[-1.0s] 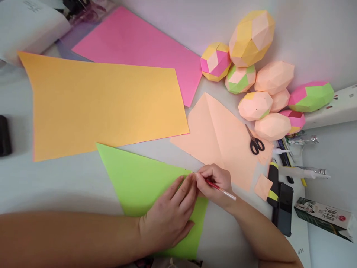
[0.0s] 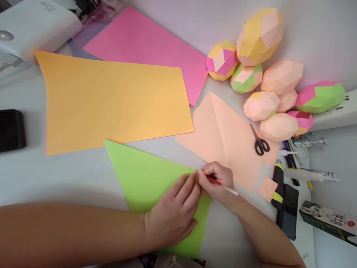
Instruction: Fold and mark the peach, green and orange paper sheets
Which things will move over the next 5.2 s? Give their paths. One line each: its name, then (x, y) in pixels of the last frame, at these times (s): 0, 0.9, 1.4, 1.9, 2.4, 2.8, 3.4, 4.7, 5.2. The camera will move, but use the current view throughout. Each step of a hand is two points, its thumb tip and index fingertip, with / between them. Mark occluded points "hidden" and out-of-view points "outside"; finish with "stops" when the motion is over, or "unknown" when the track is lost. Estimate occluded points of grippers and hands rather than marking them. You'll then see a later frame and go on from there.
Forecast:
green paper sheet: (155, 186) (156, 186) (158, 186) (159, 186) (175, 212) (175, 213) (172, 171) (168, 164) (169, 169)
small peach paper rectangle: (200, 182) (200, 182) (203, 185) (207, 191) (208, 193) (214, 191) (215, 201) (188, 212) (189, 218)
red pen: (218, 183) (217, 183) (224, 181) (226, 186) (223, 199) (231, 194) (234, 206) (209, 211) (208, 212)
left hand: (201, 219)/(204, 186) (200, 219)/(204, 187) (201, 222)/(203, 189) (201, 226)/(205, 194) (177, 187)/(183, 169) (176, 188)/(174, 173) (172, 146)/(182, 138) (177, 220)/(175, 211) (176, 227)/(176, 228)
right hand: (200, 173)/(206, 181) (200, 172)/(206, 180) (210, 168)/(212, 174) (220, 169)/(211, 167) (209, 192)/(217, 183) (219, 191)/(223, 185) (222, 206)/(225, 192) (195, 210)/(196, 202) (194, 209)/(196, 207)

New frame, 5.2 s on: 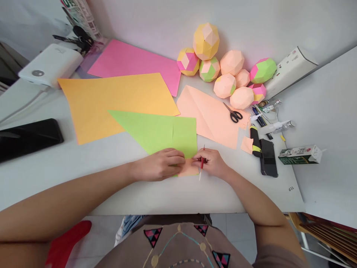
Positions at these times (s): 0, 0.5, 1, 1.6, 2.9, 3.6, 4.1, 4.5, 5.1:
red pen: (202, 162) (204, 162) (203, 163) (208, 166) stops
right hand: (191, 162)/(194, 163) (192, 163)/(194, 162) (192, 163)/(195, 163) (197, 166)/(197, 163) (198, 166)/(197, 165) (198, 166)/(198, 166) (197, 167)/(198, 166) (197, 167)/(198, 165) (198, 170)/(198, 165)

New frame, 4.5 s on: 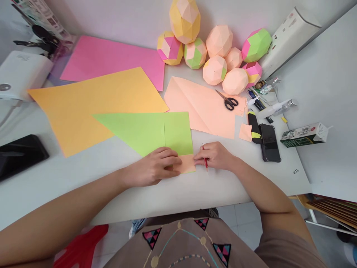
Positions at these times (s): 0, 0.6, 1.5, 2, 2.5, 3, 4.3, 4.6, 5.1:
green paper sheet: (158, 133) (158, 133) (155, 133) (152, 131) (152, 131) (152, 131) (152, 131) (151, 132) (156, 136)
small peach paper rectangle: (185, 164) (185, 164) (181, 164) (181, 161) (181, 160) (181, 160) (181, 160) (178, 162) (189, 143)
red pen: (205, 160) (206, 161) (212, 172) (193, 179) (192, 179) (190, 179) (190, 180) (197, 172) (195, 166)
left hand: (174, 170)/(181, 175) (173, 168)/(178, 175) (169, 164)/(174, 175) (167, 165)/(171, 177) (167, 165)/(170, 177) (167, 165)/(173, 177) (168, 165)/(173, 177) (169, 164)/(171, 176) (164, 146)/(166, 152)
right hand: (194, 163)/(195, 161) (194, 166)/(195, 161) (199, 165)/(183, 170) (178, 178)/(177, 180) (180, 178)/(181, 179) (179, 178)/(181, 180) (179, 178)/(180, 180) (180, 172)/(185, 173) (182, 170)/(179, 155)

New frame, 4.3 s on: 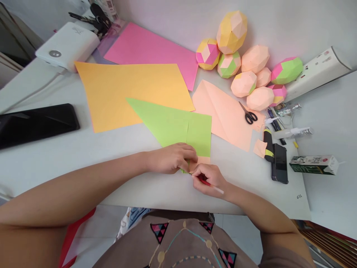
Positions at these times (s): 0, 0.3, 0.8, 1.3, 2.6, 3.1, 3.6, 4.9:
green paper sheet: (179, 128) (179, 129) (185, 134) (189, 142) (189, 139) stops
small peach paper rectangle: (200, 162) (198, 163) (212, 148) (215, 148) (225, 148) (213, 153) stops
red pen: (207, 183) (215, 176) (214, 171) (211, 170) (232, 163) (223, 165) stops
left hand: (188, 163)/(189, 176) (190, 163)/(190, 175) (190, 146)/(191, 151) (186, 147)/(192, 149) (177, 141)/(184, 134) (174, 123)/(169, 109) (173, 126)/(165, 111) (173, 119)/(167, 111)
right hand: (195, 179)/(197, 181) (199, 173)/(203, 175) (201, 171)/(201, 157) (198, 170)/(200, 157) (226, 149)/(222, 151) (214, 157)/(212, 160) stops

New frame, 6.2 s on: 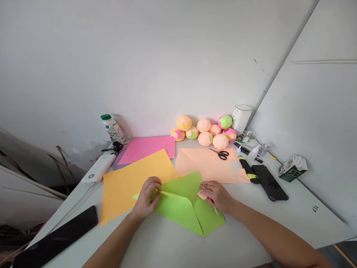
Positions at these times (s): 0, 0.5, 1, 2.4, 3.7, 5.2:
green paper sheet: (187, 203) (204, 228) (201, 224) (202, 215) (212, 222) (209, 219)
small peach paper rectangle: (202, 194) (204, 192) (208, 186) (205, 197) (183, 196) (177, 194)
red pen: (212, 203) (216, 201) (219, 198) (217, 205) (197, 202) (190, 204)
left hand: (160, 192)/(160, 192) (172, 209)/(170, 214) (170, 201)/(165, 199) (190, 238)/(193, 209) (195, 229)/(191, 204) (189, 228)/(183, 202)
right hand: (206, 192)/(201, 196) (209, 190)/(203, 195) (212, 188)/(204, 188) (210, 195)/(205, 200) (189, 199)/(182, 194) (186, 200)/(177, 199)

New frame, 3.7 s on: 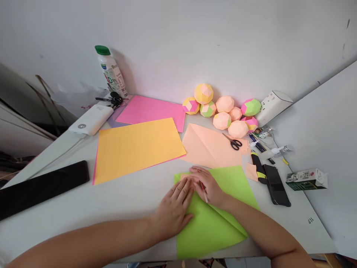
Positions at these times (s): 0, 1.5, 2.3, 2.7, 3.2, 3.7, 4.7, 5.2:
green paper sheet: (215, 212) (212, 209) (207, 194) (205, 194) stops
small peach paper rectangle: (189, 179) (182, 173) stops
red pen: (204, 190) (194, 188) stops
left hand: (194, 213)/(195, 188) (189, 210)/(186, 182) (188, 202)/(184, 181) stops
right hand: (195, 183)/(189, 176) (191, 183)/(181, 179) (191, 184)/(182, 179) (194, 181)/(186, 177) (193, 183)/(183, 179) stops

